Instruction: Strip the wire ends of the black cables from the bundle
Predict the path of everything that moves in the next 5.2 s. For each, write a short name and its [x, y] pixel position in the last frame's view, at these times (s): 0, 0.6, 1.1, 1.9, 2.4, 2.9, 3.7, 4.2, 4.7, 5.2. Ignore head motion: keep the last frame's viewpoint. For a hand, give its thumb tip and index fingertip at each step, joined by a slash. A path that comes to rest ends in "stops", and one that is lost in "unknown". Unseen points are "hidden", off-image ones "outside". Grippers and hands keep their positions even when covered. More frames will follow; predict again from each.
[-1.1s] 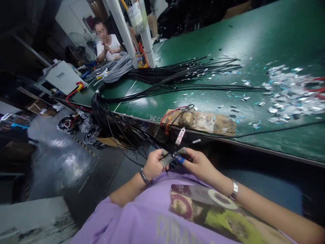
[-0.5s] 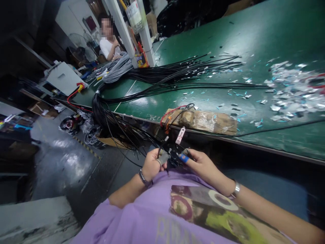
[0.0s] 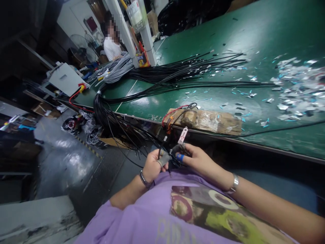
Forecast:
black cables with a white tip: [166, 155] [171, 157] [172, 160] [170, 154] [170, 157] [168, 153] [172, 154] [174, 164] [173, 164] [172, 162]
left hand: [171, 155]/[166, 160] [179, 161]/[173, 166] [180, 162]/[173, 164] [178, 161]/[169, 164] [177, 159]/[171, 164] [175, 151]/[169, 157] [180, 155]/[173, 160] [170, 164]/[170, 166] [169, 165]/[171, 165] [170, 161]/[171, 162]
right hand: [175, 155]/[174, 153] [178, 158]/[182, 159] [178, 158]/[183, 160] [176, 159]/[176, 157] [179, 160]/[181, 163] [177, 153]/[182, 152] [179, 160]/[179, 153] [177, 150]/[186, 158] [177, 157]/[184, 160] [177, 155]/[181, 157]

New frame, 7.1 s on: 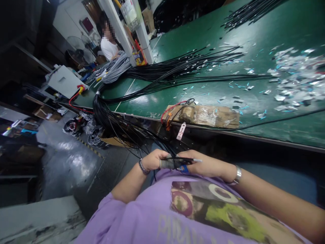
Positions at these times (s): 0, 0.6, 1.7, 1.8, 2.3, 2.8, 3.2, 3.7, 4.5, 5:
black cables with a white tip: [170, 159] [169, 153] [172, 151] [173, 151] [166, 137] [170, 136] [170, 139] [171, 149] [167, 151] [171, 158]
left hand: [177, 168]/[167, 166] [170, 157]/[167, 158] [180, 161]/[175, 159] [181, 161]/[177, 159] [173, 141]/[170, 142] [178, 143]/[171, 144] [177, 144]/[171, 146] [177, 151]/[173, 153] [171, 150]/[167, 156] [169, 157]/[169, 158]
right hand: [178, 170]/[182, 171] [172, 157]/[181, 163] [182, 160]/[184, 164] [182, 161]/[187, 164] [182, 126]/[184, 139] [182, 122]/[183, 136] [184, 127]/[182, 138] [175, 150]/[181, 154] [176, 153]/[171, 155] [176, 156]/[174, 160]

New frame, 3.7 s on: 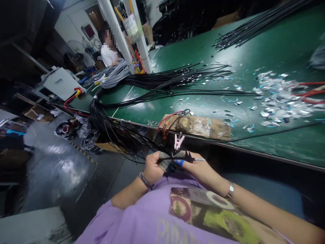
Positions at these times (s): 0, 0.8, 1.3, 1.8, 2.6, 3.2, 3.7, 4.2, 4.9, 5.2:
black cables with a white tip: [168, 159] [164, 159] [167, 167] [168, 166] [168, 166] [169, 167] [166, 160] [161, 158] [168, 168] [169, 169]
left hand: [174, 161]/[170, 162] [168, 159]/[164, 165] [165, 166]/[165, 167] [164, 165]/[166, 164] [163, 164]/[165, 165] [162, 163]/[165, 162] [164, 158]/[167, 158] [167, 159]/[162, 162] [160, 167]/[161, 170] [160, 170]/[162, 171]
right hand: [172, 160]/[178, 163] [173, 162]/[168, 164] [172, 166]/[170, 169] [171, 164]/[170, 169] [173, 163]/[171, 166] [172, 160]/[171, 164] [171, 162]/[177, 169] [170, 165]/[167, 170] [178, 160]/[181, 162] [177, 161]/[181, 163]

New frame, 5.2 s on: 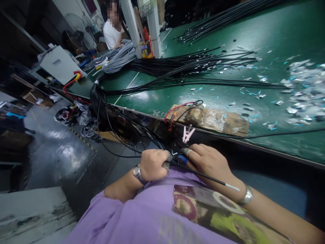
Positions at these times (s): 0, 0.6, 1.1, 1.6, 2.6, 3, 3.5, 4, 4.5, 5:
black cables with a white tip: [172, 162] [172, 162] [171, 163] [168, 155] [168, 156] [168, 152] [170, 151] [170, 156] [173, 155] [167, 154]
left hand: [163, 162]/[165, 163] [162, 163]/[164, 164] [163, 164]/[163, 167] [171, 159]/[165, 161] [172, 161]/[166, 162] [177, 161]/[169, 161] [179, 160]/[174, 160] [178, 166]/[170, 165] [185, 168]/[173, 162] [170, 155]/[165, 156]
right hand: [183, 154]/[185, 157] [184, 155]/[186, 157] [184, 158]/[184, 159] [184, 157]/[187, 161] [184, 155]/[187, 162] [183, 160]/[186, 161] [178, 157]/[179, 154] [187, 163]/[178, 165] [182, 157]/[179, 152] [186, 156]/[182, 158]

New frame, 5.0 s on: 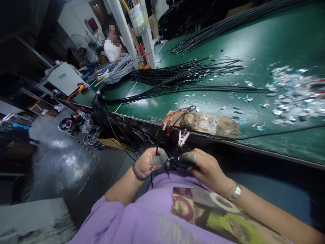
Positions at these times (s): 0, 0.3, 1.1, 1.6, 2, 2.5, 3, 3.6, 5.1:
black cables with a white tip: [166, 158] [169, 155] [173, 160] [173, 157] [174, 157] [176, 160] [176, 160] [168, 155] [169, 153]
left hand: [168, 159]/[164, 160] [177, 159]/[169, 163] [174, 163]/[174, 166] [180, 159]/[173, 164] [182, 159]/[175, 164] [182, 168]/[175, 175] [187, 168]/[174, 170] [175, 155]/[168, 164] [170, 156]/[168, 161]
right hand: [184, 160]/[180, 162] [183, 152]/[183, 159] [181, 157]/[184, 162] [181, 156]/[185, 160] [181, 156]/[185, 158] [182, 165]/[184, 167] [182, 157]/[185, 160] [180, 162]/[179, 165] [175, 162]/[176, 165]

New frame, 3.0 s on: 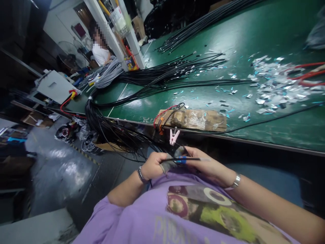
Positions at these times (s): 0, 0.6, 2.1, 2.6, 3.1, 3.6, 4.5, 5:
black cables with a white tip: [169, 159] [162, 155] [163, 153] [164, 154] [167, 160] [167, 160] [168, 163] [164, 156]
left hand: [180, 167]/[169, 170] [168, 155]/[163, 164] [164, 156]/[163, 161] [164, 158]/[166, 161] [164, 162]/[167, 159] [164, 160]/[167, 159] [166, 162]/[169, 161] [165, 157]/[166, 161]
right hand: [175, 157]/[179, 158] [173, 161]/[173, 164] [170, 162]/[171, 164] [172, 156]/[171, 161] [175, 161]/[169, 162] [179, 162]/[170, 159] [172, 158]/[172, 156] [175, 158]/[178, 159]

